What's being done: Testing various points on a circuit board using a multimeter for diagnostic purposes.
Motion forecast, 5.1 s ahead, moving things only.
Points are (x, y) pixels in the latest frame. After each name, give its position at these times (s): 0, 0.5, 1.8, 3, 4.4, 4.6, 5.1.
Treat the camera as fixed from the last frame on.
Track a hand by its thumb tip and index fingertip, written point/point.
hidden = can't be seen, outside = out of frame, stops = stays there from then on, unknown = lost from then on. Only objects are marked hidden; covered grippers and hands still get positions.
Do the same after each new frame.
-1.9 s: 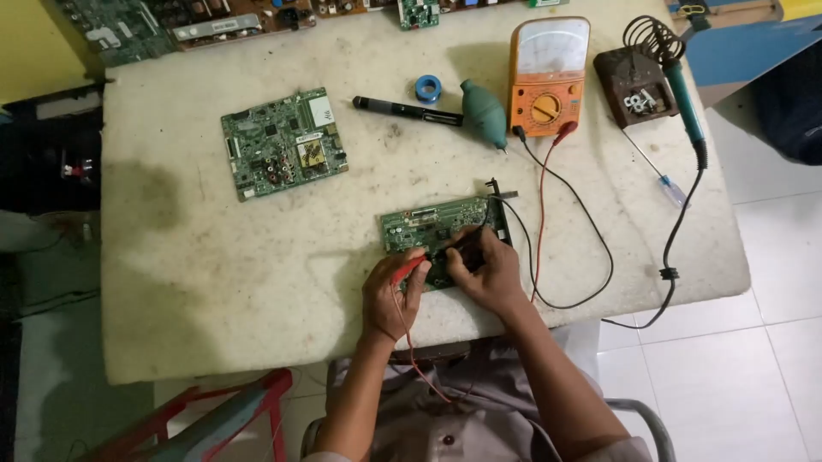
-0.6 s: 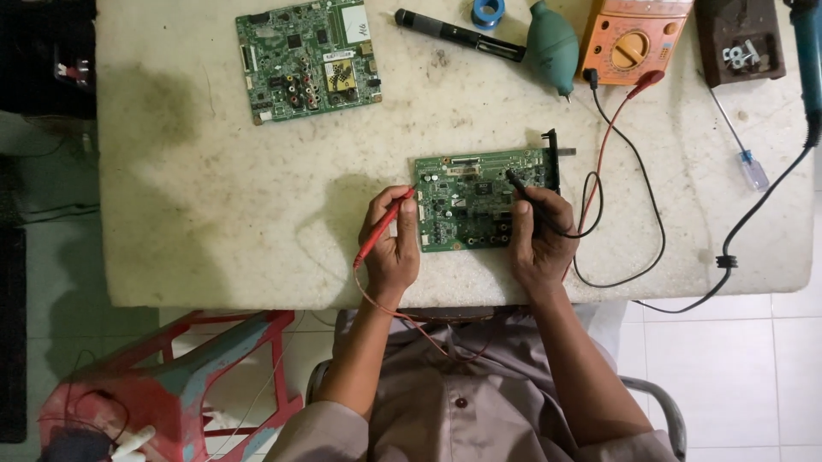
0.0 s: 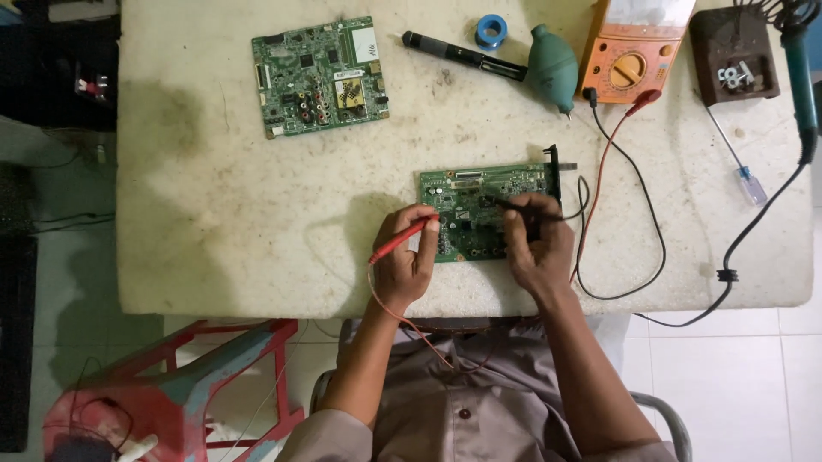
black multimeter probe: (519, 208) (514, 210) (463, 231) stops
left hand: (437, 220)/(435, 209) (428, 220)/(429, 211) (417, 206)/(418, 196) stops
right hand: (508, 214)/(512, 204) (494, 213)/(500, 206) (450, 224)/(451, 215) stops

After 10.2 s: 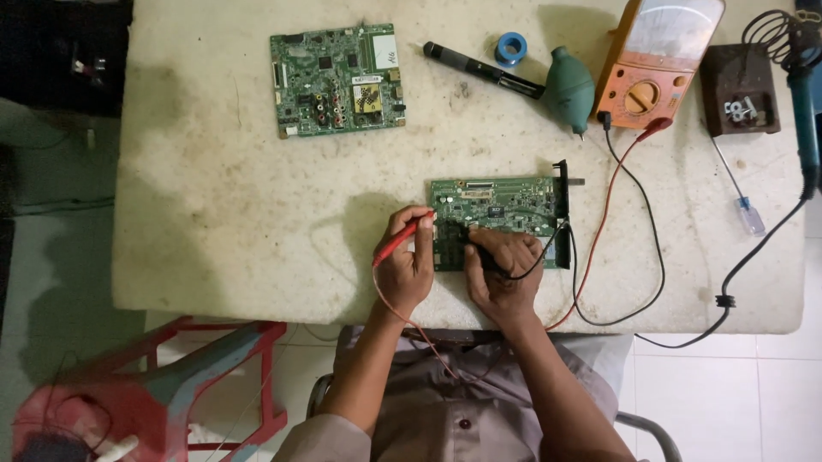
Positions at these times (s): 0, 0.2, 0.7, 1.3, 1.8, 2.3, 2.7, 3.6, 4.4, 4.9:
black multimeter probe: (484, 254) (485, 255) (481, 252) (482, 252) (482, 252) (492, 268) (482, 277) (496, 252) stops
left hand: (426, 218)/(429, 210) (427, 222)/(430, 214) (429, 219)/(433, 211) (432, 218)/(434, 212) (433, 219)/(436, 214) (428, 226)/(431, 226) (431, 224)/(434, 221) (441, 224)/(443, 221) stops
right hand: (466, 245)/(466, 236) (469, 246)/(467, 236) (465, 241)/(463, 232) (465, 241)/(464, 232) (465, 242)/(464, 232) (477, 263)/(475, 257) (468, 265)/(466, 259) (476, 241)/(488, 248) stops

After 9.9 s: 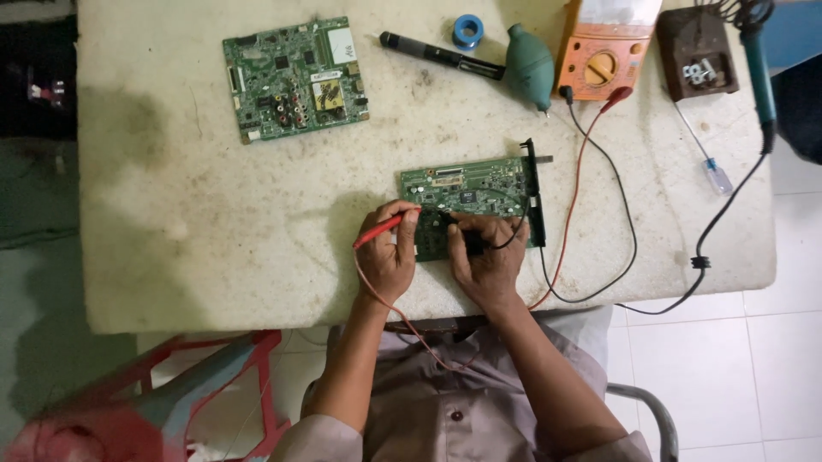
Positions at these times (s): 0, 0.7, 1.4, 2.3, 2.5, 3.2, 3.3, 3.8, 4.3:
right hand: (448, 223)/(459, 230) (453, 229)/(463, 233) (451, 231)/(461, 236) (451, 224)/(460, 230) (457, 227)/(459, 237) (452, 233)/(459, 235) (451, 228)/(462, 237) (446, 228)/(449, 224) (446, 226)/(441, 222)

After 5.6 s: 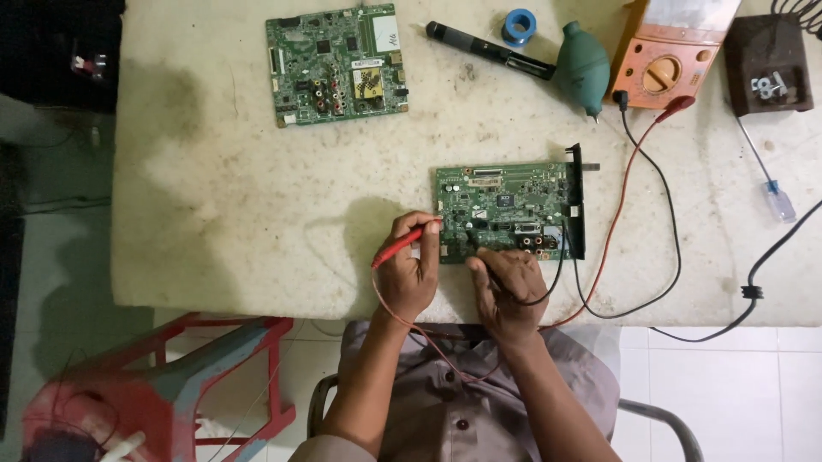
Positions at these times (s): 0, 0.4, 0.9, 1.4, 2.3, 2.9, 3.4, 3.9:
black multimeter probe: (493, 271) (476, 273) stops
right hand: (468, 259)/(478, 257) (463, 263)/(461, 252) (463, 258)/(460, 248) stops

